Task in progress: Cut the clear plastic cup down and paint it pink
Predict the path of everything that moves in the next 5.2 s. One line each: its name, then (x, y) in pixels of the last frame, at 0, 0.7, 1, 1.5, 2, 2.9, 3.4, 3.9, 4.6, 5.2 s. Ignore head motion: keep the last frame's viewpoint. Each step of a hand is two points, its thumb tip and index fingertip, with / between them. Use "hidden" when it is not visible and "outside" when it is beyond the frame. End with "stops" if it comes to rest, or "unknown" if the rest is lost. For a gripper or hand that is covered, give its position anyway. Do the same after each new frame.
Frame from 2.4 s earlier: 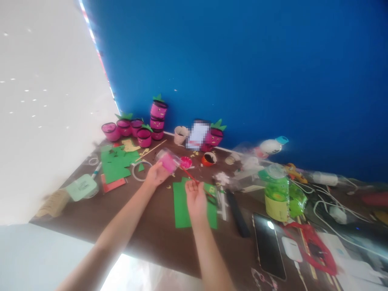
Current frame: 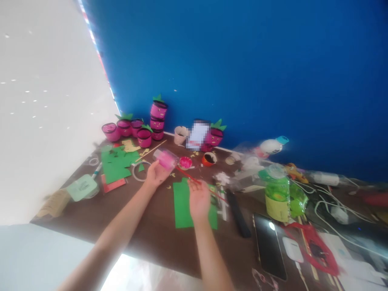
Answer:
red paintbrush: (198, 183) (197, 181) (193, 180) (194, 181) (191, 180) stops
left hand: (159, 159)/(164, 154) (160, 163)/(166, 155) (163, 166)/(168, 157) (160, 165)/(167, 155) (160, 165)/(167, 154) (156, 161)/(165, 152) (158, 167)/(166, 153) (154, 164)/(162, 152) (151, 162)/(160, 150) (157, 170)/(166, 159)
right hand: (203, 182)/(200, 182) (203, 180)/(200, 181) (201, 179)/(196, 181) (200, 181)/(197, 182) (198, 182)/(195, 182) (199, 181)/(196, 183) (195, 180)/(192, 183) stops

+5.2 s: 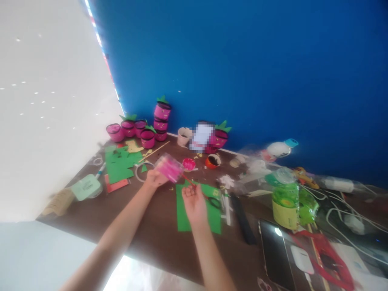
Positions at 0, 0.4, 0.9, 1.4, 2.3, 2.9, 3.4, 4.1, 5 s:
left hand: (160, 171)/(169, 160) (161, 169)/(170, 156) (156, 164)/(166, 158) (155, 163)/(166, 156) (158, 161)/(167, 158) (155, 160)/(166, 155) (157, 161)/(167, 156) (155, 160)/(167, 156) (153, 158)/(165, 154)

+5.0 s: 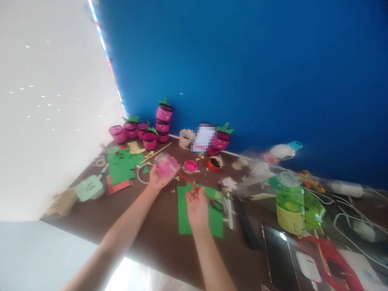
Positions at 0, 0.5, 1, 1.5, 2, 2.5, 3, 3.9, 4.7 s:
clear plastic cup partly painted pink: (167, 167) (163, 164) (166, 166) (166, 166) (167, 167) (157, 162) (153, 162) (158, 160) (164, 165)
red paintbrush: (195, 187) (194, 189) (193, 189) (192, 187) (190, 186) (195, 187) (204, 189) (213, 213) (199, 206)
left hand: (155, 160)/(166, 156) (151, 158)/(163, 154) (153, 160)/(164, 154) (154, 160)/(165, 155) (154, 160)/(166, 155) (146, 156)/(160, 149) (150, 158)/(161, 150) (148, 157)/(163, 151) (150, 159)/(167, 154)
right hand: (202, 186)/(198, 188) (202, 186)/(198, 189) (198, 188)/(198, 187) (197, 188)/(195, 188) (196, 187)/(194, 186) (204, 190)/(203, 190) (212, 190)/(209, 191) (217, 213)/(210, 205) (194, 204)/(192, 197)

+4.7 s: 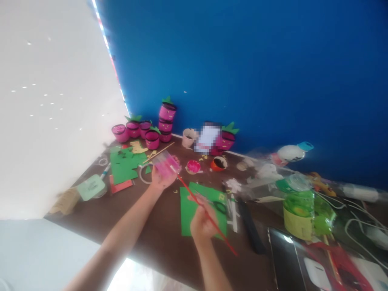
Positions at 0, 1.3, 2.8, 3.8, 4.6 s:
red paintbrush: (203, 209) (196, 192) (195, 183) (201, 182) (200, 185)
right hand: (198, 207)/(195, 199) (189, 185)/(183, 185) (186, 177)/(185, 186) (186, 175)/(185, 183) (185, 177)/(186, 186)

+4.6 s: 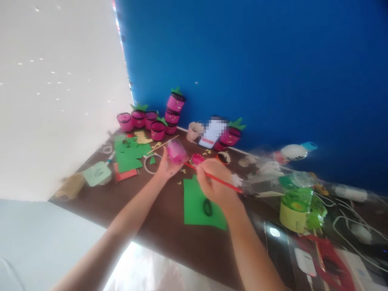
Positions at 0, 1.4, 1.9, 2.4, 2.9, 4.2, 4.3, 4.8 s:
red paintbrush: (211, 176) (205, 171) (202, 169) (206, 171) (257, 182) (228, 190) (226, 188) (218, 194)
small pot of pink paint: (197, 159) (197, 159) (197, 159) (197, 159) (197, 159) (194, 168) (193, 165) (189, 163)
right hand: (196, 167)/(197, 176) (195, 164)/(192, 171) (197, 164)/(196, 174) (196, 165)/(194, 172) (237, 170)/(229, 169) (231, 186)/(223, 186) (228, 185)/(220, 184) (216, 190)/(209, 187)

